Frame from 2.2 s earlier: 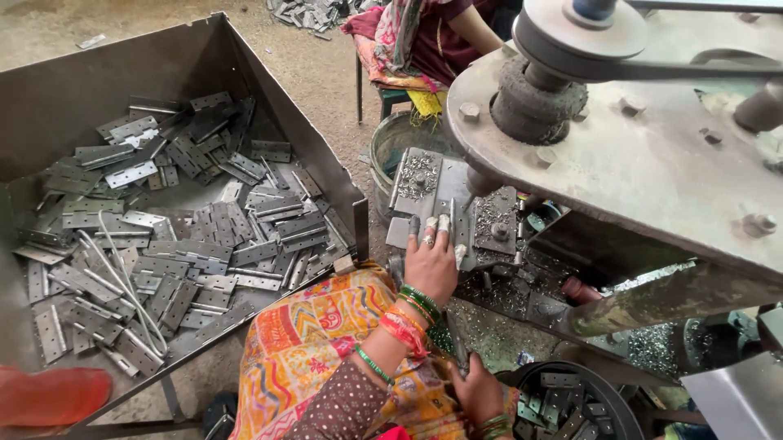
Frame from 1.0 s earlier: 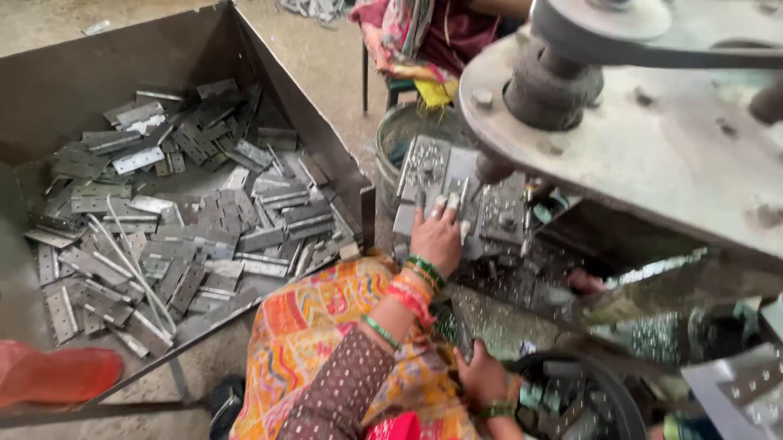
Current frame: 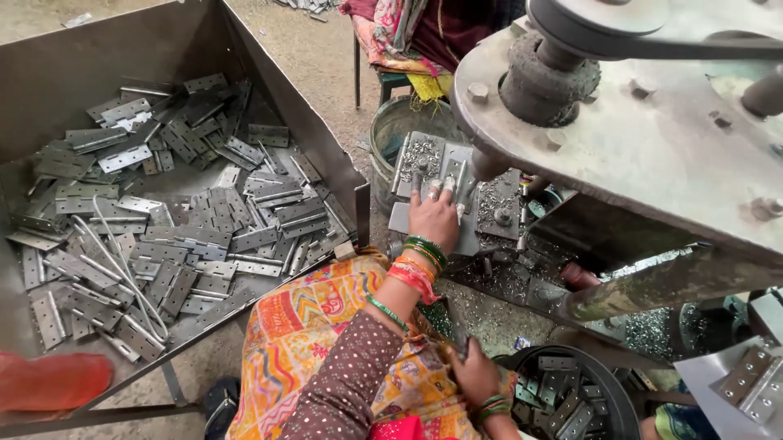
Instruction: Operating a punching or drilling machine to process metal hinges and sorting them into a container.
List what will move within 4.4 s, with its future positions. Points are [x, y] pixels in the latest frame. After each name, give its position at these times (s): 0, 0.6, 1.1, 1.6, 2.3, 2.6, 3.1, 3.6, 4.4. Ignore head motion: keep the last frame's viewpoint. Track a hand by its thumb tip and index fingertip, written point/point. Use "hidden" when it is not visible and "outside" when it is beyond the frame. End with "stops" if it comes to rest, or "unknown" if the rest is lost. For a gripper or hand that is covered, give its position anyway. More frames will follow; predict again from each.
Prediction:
metal machine lever handle: [458, 330] [460, 328] [475, 314] [480, 317] [478, 317] [478, 316] [470, 314] [466, 319] [467, 320]
steel hinge: [455, 180] [463, 164] [464, 169] [464, 169] [464, 169] [464, 169] [464, 169] [464, 169] [464, 157]
steel hinge: hidden hidden hidden [282, 259] [286, 249] [285, 249] [378, 223] [453, 234] [458, 199]
left hand: [452, 214]/[449, 215] [459, 213]/[458, 211] [305, 219]/[301, 202] [265, 248]/[265, 243] [277, 261]/[276, 256] [271, 263]/[268, 250] [358, 220]/[354, 200] [460, 262]/[445, 240] [456, 222]/[453, 210]
right hand: [450, 349]/[464, 350] [453, 346]/[471, 342] [469, 344]/[489, 346] [473, 344]/[491, 339] [471, 342]/[490, 342] [470, 341]/[489, 342] [463, 341]/[484, 341] stops

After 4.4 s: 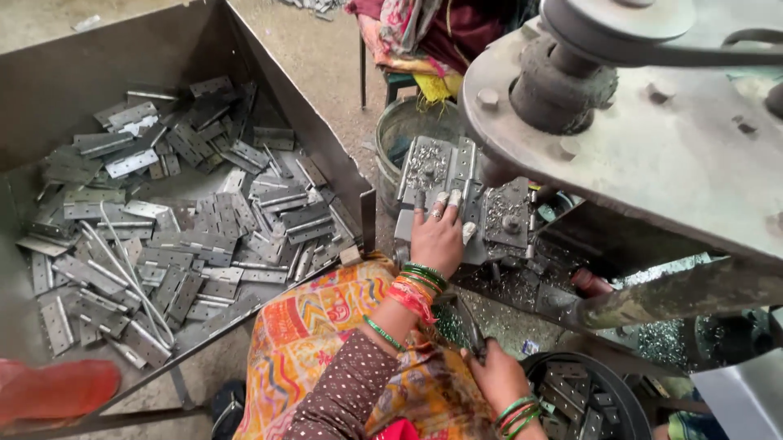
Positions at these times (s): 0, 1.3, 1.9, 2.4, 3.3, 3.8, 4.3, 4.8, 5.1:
steel hinge: [460, 205] [464, 171] hidden hidden hidden hidden hidden hidden hidden
steel hinge: hidden hidden [477, 256] [442, 219] [458, 207] [458, 197] [463, 185] [462, 173] [467, 171]
left hand: [458, 229]/[455, 217] [459, 215]/[458, 212] [457, 272]/[459, 258] [451, 242]/[449, 224] [456, 243]/[453, 230] [454, 229]/[452, 228] [453, 233]/[452, 226] [456, 233]/[455, 233] [344, 226]/[333, 209]
right hand: [464, 352]/[486, 354] [457, 357]/[471, 349] [465, 349]/[486, 351] [464, 352]/[486, 354] [466, 356]/[480, 356] [458, 354]/[474, 346] [460, 355]/[475, 349] [457, 358]/[474, 346] [476, 353]/[488, 352]

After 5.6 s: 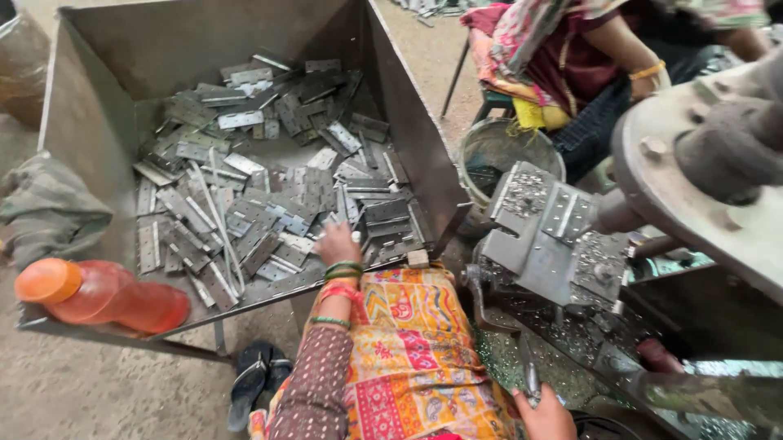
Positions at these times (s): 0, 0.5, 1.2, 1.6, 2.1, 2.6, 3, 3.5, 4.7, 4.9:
metal machine lever handle: [527, 364] [526, 367] [526, 368] [524, 366] [513, 375] [507, 374] [504, 374] [500, 375] [525, 370] [524, 370]
steel hinge: hidden [357, 233] [555, 271] [552, 253] [553, 251] [553, 238] [565, 230] [567, 218] hidden hidden
left hand: [348, 238]/[345, 230] [349, 245]/[347, 234] [551, 332]/[553, 297] [537, 287]/[537, 274] [540, 280]/[542, 261] [540, 267]/[540, 257] [541, 263]/[541, 254] [548, 255]/[546, 252] [529, 299]/[536, 271] [542, 295]/[541, 279]
right hand: [517, 393]/[536, 395] [513, 390]/[529, 400] [519, 394]/[542, 397] [512, 388]/[538, 397] [503, 393]/[519, 395] [497, 396]/[513, 393] [492, 396]/[513, 392] [494, 396]/[507, 396] [516, 394]/[540, 403] [511, 392]/[538, 402]

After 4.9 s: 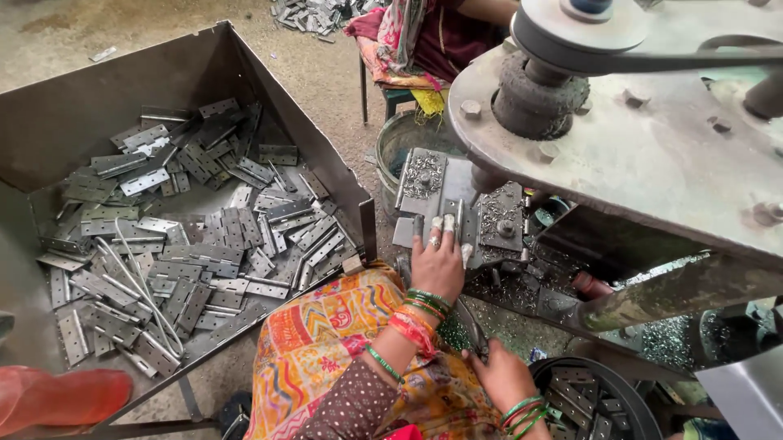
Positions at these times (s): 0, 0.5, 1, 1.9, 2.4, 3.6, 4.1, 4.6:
metal machine lever handle: [471, 329] [470, 341] [464, 338] [466, 337] [488, 330] [470, 328] stops
steel hinge: [456, 221] [451, 213] [451, 203] [455, 180] [457, 180] [457, 180] [457, 180] [459, 166]
steel hinge: hidden hidden hidden hidden hidden [429, 230] [452, 215] [456, 207]
left hand: [455, 255]/[453, 241] [448, 248]/[448, 237] [448, 237]/[446, 230] [457, 232]/[454, 231] [283, 248]/[272, 235] [431, 270]/[421, 229] [448, 247]/[446, 234] [452, 235]/[450, 228]
right hand: [464, 352]/[492, 353] [464, 362]/[480, 358] [461, 362]/[474, 359] [458, 363]/[476, 351] [484, 361]/[501, 360] [463, 356]/[489, 355] [465, 355]/[481, 357] [467, 356]/[488, 353]

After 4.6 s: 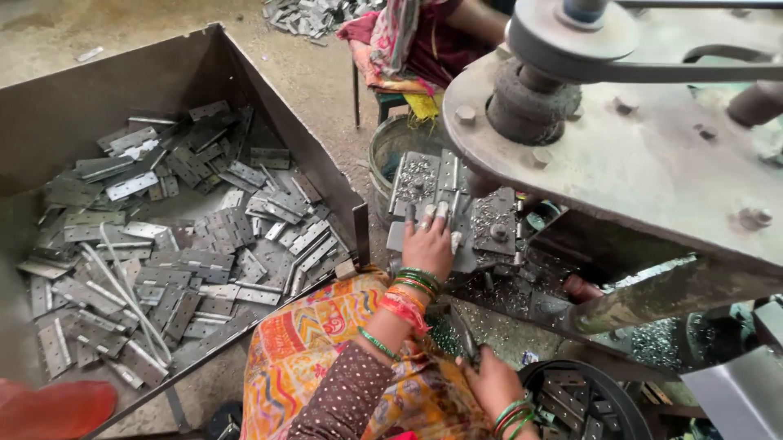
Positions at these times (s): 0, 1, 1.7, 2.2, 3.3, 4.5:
steel hinge: [450, 211] [446, 194] [428, 195] hidden hidden hidden
steel hinge: hidden hidden hidden hidden [446, 223] [452, 202]
left hand: [446, 240]/[444, 233] [432, 233]/[432, 226] [416, 220]/[418, 204] [526, 198]/[536, 185] [443, 253]/[438, 236] [445, 233]/[442, 232]

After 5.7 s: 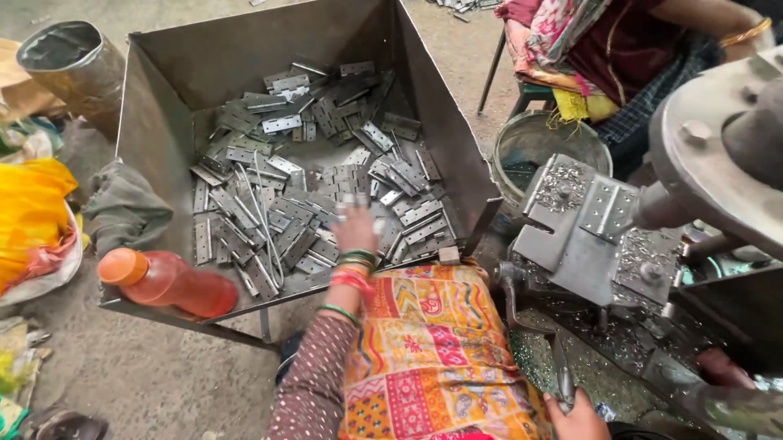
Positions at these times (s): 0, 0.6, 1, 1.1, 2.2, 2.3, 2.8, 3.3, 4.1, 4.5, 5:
metal machine lever handle: [562, 370] [563, 371] [551, 367] [553, 369] [545, 372] [550, 369] [539, 373] [538, 372] [544, 370] [551, 367] [560, 366]
steel hinge: hidden [299, 192] [444, 223] [478, 213] [585, 247] [582, 251] [582, 244] [591, 232] [598, 205] [600, 208] hidden
left hand: [381, 225]/[359, 198] [318, 208]/[321, 207] [415, 227]/[424, 216] [454, 230]/[467, 219] [568, 284]/[566, 273] [569, 283]/[566, 274] [569, 278]/[567, 271] [570, 265]/[570, 259] [579, 246]/[578, 245] [574, 258]/[571, 260] [597, 298]/[595, 294]
right hand: [549, 397]/[567, 398] [549, 400]/[566, 399] [540, 393]/[562, 398] [540, 392]/[563, 396] [537, 395]/[553, 395] [539, 393]/[559, 396] [529, 394]/[550, 388] [530, 389]/[550, 383] [533, 391]/[552, 395] [539, 396]/[558, 401] [548, 388]/[572, 395]

